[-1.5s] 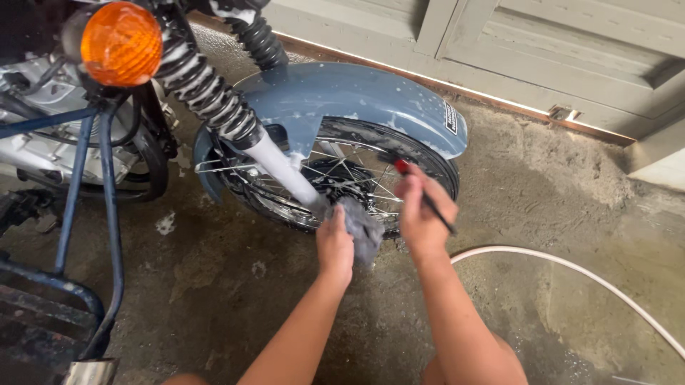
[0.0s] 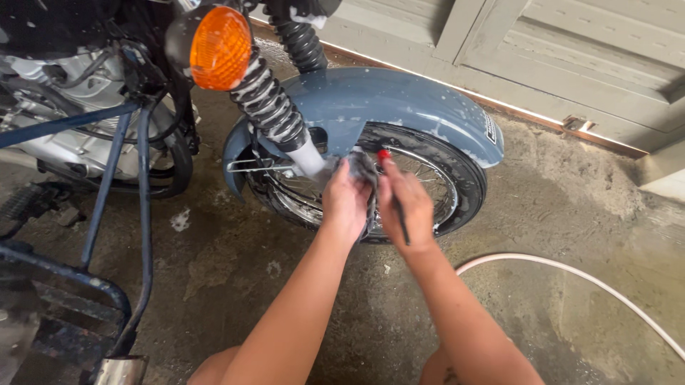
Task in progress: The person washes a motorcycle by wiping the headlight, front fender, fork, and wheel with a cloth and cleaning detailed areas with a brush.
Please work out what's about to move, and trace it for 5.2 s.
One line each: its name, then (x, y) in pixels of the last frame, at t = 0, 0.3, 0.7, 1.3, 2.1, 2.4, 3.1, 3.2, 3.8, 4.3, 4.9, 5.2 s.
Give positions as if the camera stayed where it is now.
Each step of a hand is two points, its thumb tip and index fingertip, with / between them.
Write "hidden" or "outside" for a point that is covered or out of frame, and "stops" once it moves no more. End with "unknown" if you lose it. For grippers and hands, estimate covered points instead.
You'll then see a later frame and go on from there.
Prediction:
grey cloth: (364, 176) (386, 169) (396, 192) (402, 201) (407, 213) (400, 230) (437, 241) (422, 247) (424, 210) (406, 224) (380, 234) (372, 234)
black and red detailing brush: (394, 192) (451, 210) (462, 227) (470, 239) (440, 253) (402, 287) (411, 259) stops
left hand: (343, 159)/(359, 159) (367, 154)/(382, 153) (401, 165)/(406, 167) (414, 176)/(423, 175) (420, 190)/(426, 200) (411, 196)/(412, 205) (461, 252)/(449, 256) (452, 239)/(447, 243) (389, 219)/(382, 227) (372, 235)/(374, 246) (340, 238)/(335, 236) (326, 236)/(321, 228)
right hand: (385, 179)/(387, 160) (442, 195)/(446, 178) (455, 220)/(455, 202) (459, 237)/(457, 219) (434, 250)/(431, 247) (409, 287)/(405, 278) (419, 261)/(408, 257) (430, 250)/(421, 246) (429, 219)/(436, 204) (418, 229)/(423, 226) (401, 241)/(402, 235) (396, 248)/(395, 240)

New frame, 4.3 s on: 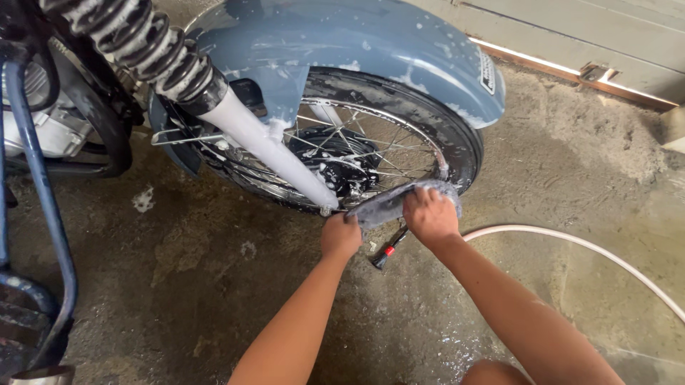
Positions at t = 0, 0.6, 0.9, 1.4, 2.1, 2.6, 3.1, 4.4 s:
grey cloth: (394, 200) (366, 211) (356, 211) (348, 214) (298, 208) (276, 193) (215, 171) (304, 210)
left hand: (354, 213)/(357, 226) (318, 217)/(314, 215) (301, 216)/(294, 207) (291, 210)/(284, 206) (250, 185)/(258, 189) (205, 155)/(219, 148) (172, 165)/(174, 159) (296, 205)/(299, 200)
right hand: (407, 206)/(413, 202) (391, 218)/(392, 211) (384, 226)/(383, 217) (378, 234)/(380, 227) (338, 235)/(339, 232) (289, 208)/(298, 187) (211, 173)/(199, 173) (315, 204)/(305, 204)

